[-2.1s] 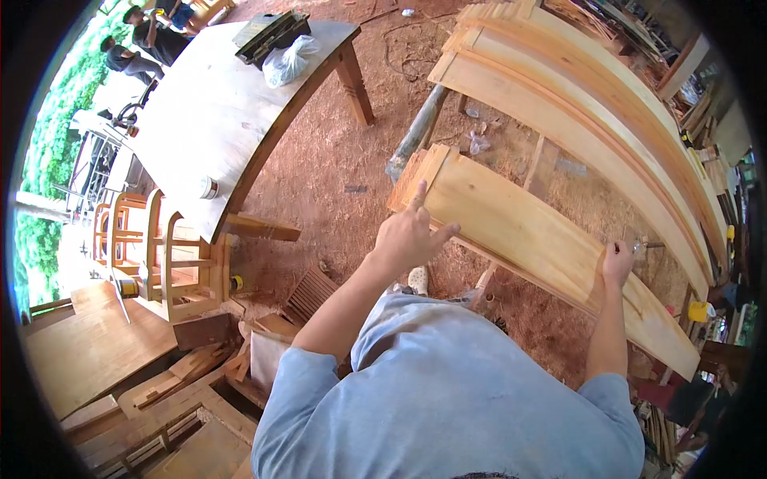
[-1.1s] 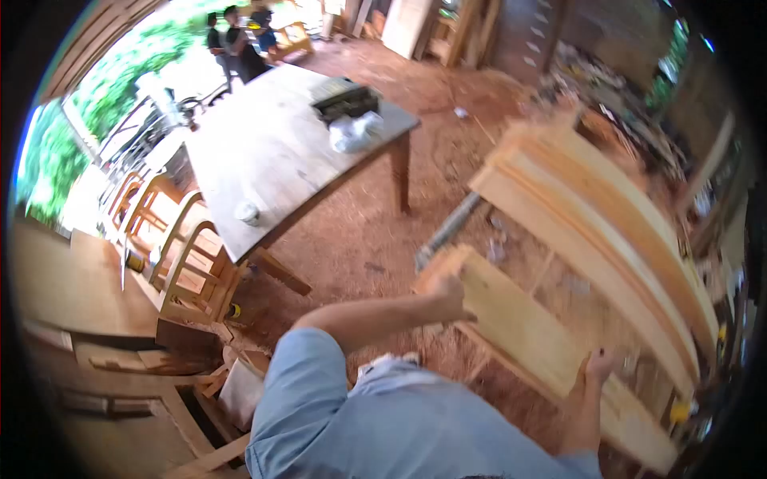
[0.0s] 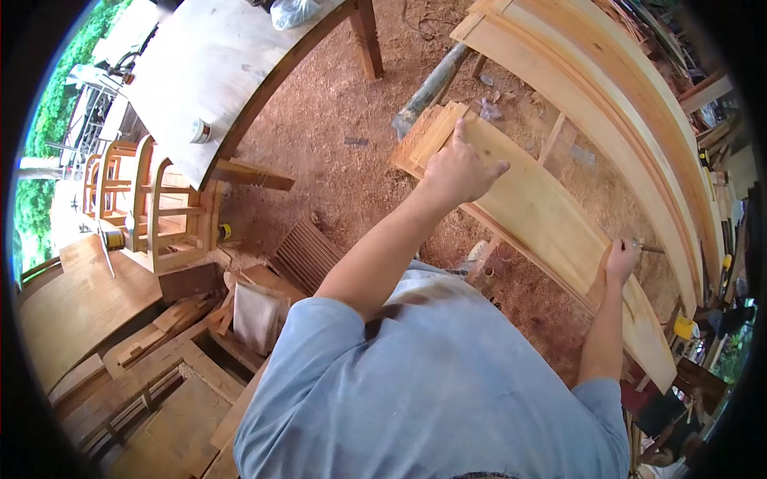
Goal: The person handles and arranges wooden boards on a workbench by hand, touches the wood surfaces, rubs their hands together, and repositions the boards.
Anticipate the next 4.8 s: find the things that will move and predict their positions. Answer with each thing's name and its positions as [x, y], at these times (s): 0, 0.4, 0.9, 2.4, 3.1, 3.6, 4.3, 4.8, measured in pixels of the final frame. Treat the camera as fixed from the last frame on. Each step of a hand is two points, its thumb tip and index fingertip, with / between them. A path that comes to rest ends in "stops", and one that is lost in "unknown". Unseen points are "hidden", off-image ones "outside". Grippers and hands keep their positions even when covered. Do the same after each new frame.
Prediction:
long pale wooden board with end batten: [563, 225] [563, 225] [563, 225] [563, 225] [570, 237] [569, 242] stops
left hand: [502, 165]/[465, 154] [477, 208]/[438, 200] [445, 199]/[414, 176] [469, 90]/[444, 79] [468, 109]/[442, 114] [440, 144]/[417, 141] [354, 149]/[351, 154] [472, 105]/[445, 102]

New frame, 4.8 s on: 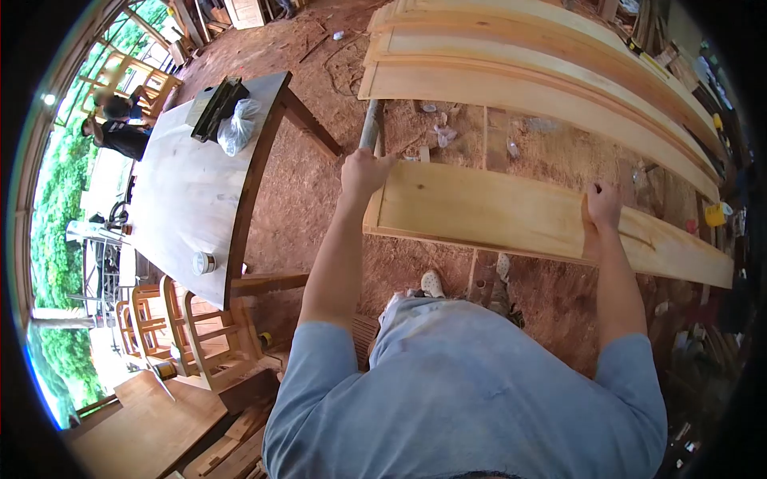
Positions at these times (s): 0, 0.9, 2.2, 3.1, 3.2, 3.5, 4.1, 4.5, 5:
long pale wooden board with end batten: [549, 218] [547, 217] [560, 218] [555, 215] [557, 218] [556, 217] [555, 207] stops
left hand: [391, 153]/[372, 162] [376, 206]/[360, 189] [394, 171]/[385, 175] [391, 177]/[389, 176] [390, 175]/[388, 174] [386, 167]/[379, 175] [384, 162]/[376, 175] [383, 162]/[380, 176] [375, 163]/[379, 174]
right hand: [593, 182]/[595, 184] [593, 181]/[596, 181] [593, 181]/[595, 184] [593, 179]/[595, 182] [594, 180]/[596, 183] [594, 184]/[595, 185] [601, 180]/[601, 174] [603, 181]/[607, 168] [599, 179]/[599, 173]

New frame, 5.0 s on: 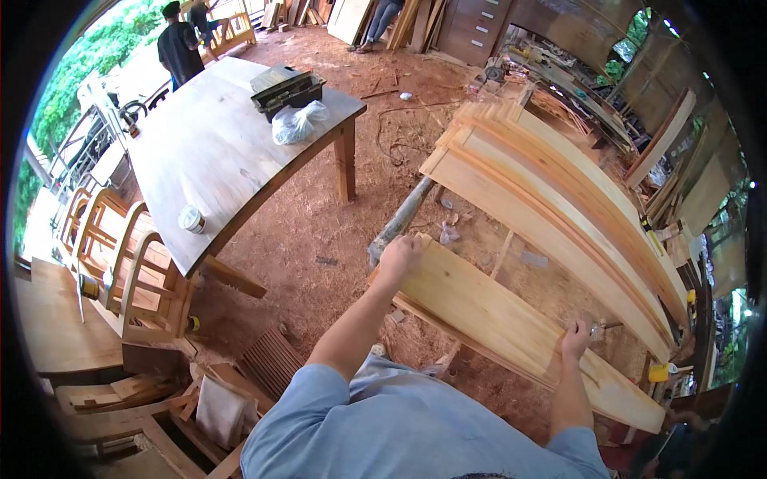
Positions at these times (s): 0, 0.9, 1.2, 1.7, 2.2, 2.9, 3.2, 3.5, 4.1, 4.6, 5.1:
left hand: [417, 234]/[411, 245] [426, 236]/[410, 245] [425, 239]/[410, 245] [423, 239]/[412, 246] [420, 242]/[415, 243] [409, 242]/[409, 244] [409, 240]/[408, 242] [407, 241]/[407, 244] [511, 247]/[509, 242] [567, 244]/[566, 250] [565, 264]/[561, 266]
right hand: [574, 321]/[576, 316] [575, 322]/[575, 322] [578, 323]/[580, 322] [581, 323]/[582, 321] [579, 324]/[580, 323] [581, 325]/[584, 321] [581, 324]/[583, 321] [582, 323]/[583, 322] [580, 316]/[579, 312] [580, 249]/[565, 240] [581, 247]/[574, 260]

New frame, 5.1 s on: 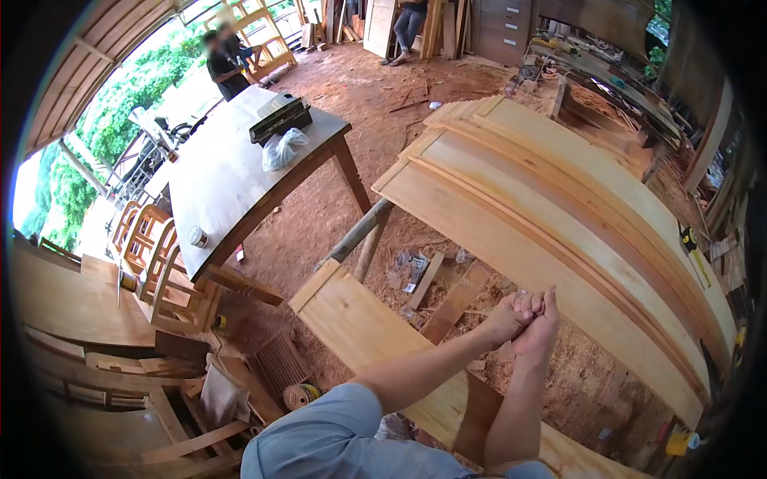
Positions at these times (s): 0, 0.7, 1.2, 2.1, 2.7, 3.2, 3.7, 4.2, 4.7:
left hand: [536, 307]/[534, 308] [537, 300]/[531, 302] [533, 291]/[527, 295] [507, 267]/[561, 295] [529, 292]/[564, 320] [541, 325]/[573, 319] [549, 324]/[570, 305] unknown
right hand: [556, 285]/[540, 304] [547, 292]/[531, 300] [544, 293]/[528, 287] [567, 299]/[562, 286] [576, 302]/[564, 312] [586, 305]/[565, 304] [581, 307]/[574, 290] [587, 303]/[571, 308] [587, 305]/[569, 308]

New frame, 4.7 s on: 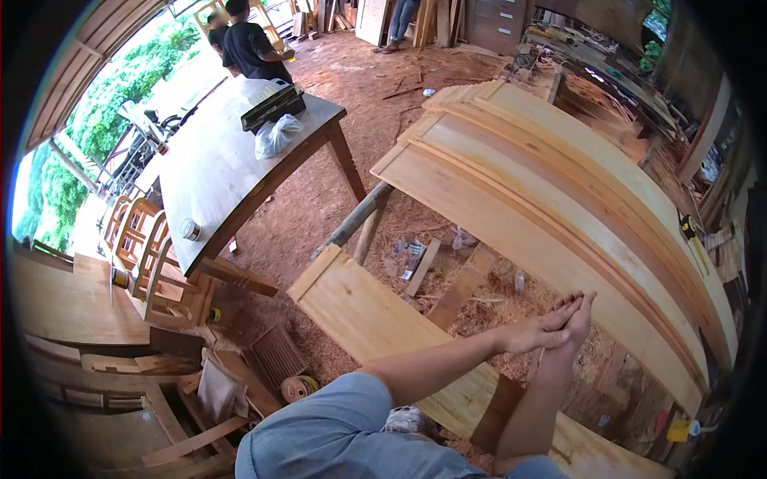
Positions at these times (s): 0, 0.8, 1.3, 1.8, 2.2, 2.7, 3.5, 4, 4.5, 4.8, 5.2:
left hand: [569, 334]/[577, 299] [566, 312]/[580, 291] [549, 285]/[577, 317] [526, 252]/[567, 285] [546, 271]/[570, 303] [540, 267]/[566, 299] [553, 283]/[568, 302] [568, 317]/[579, 288] [566, 341]/[576, 305] [565, 324]/[573, 277] [570, 332]/[575, 293]
right hand: [594, 289]/[575, 292] [592, 286]/[577, 274] [599, 292]/[585, 303] [592, 287]/[577, 275] [594, 288]/[582, 305] [601, 290]/[580, 304] [601, 289]/[578, 301] [592, 292]/[584, 280] [594, 288]/[580, 299] [577, 284]/[565, 273] [585, 285]/[580, 270]

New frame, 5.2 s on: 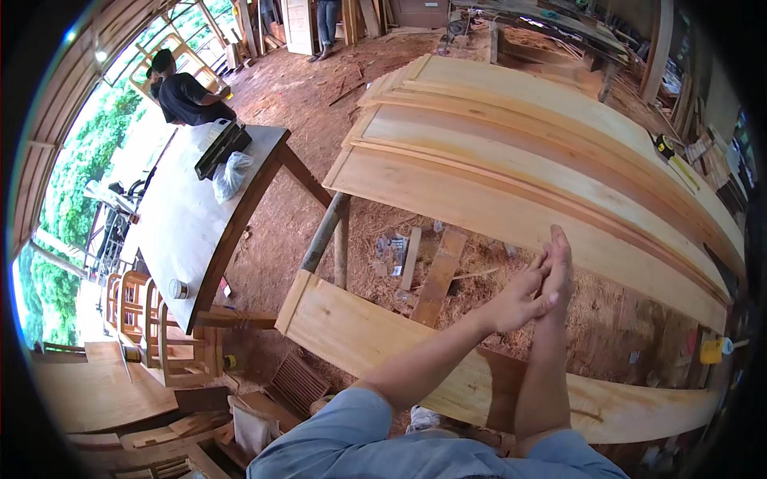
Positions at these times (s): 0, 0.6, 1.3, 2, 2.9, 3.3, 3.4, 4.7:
left hand: [558, 298]/[556, 253] [540, 272]/[539, 252] [556, 305]/[557, 265] [556, 297]/[553, 246] [473, 222]/[540, 238] [526, 267]/[557, 264] [521, 266]/[557, 262] [535, 254]/[539, 263]
right hand: [565, 242]/[558, 226] [548, 249]/[539, 232] [567, 249]/[555, 250] [568, 245]/[549, 234] [551, 240]/[552, 225] [559, 241]/[550, 251] [563, 241]/[548, 245] [560, 245]/[552, 243]

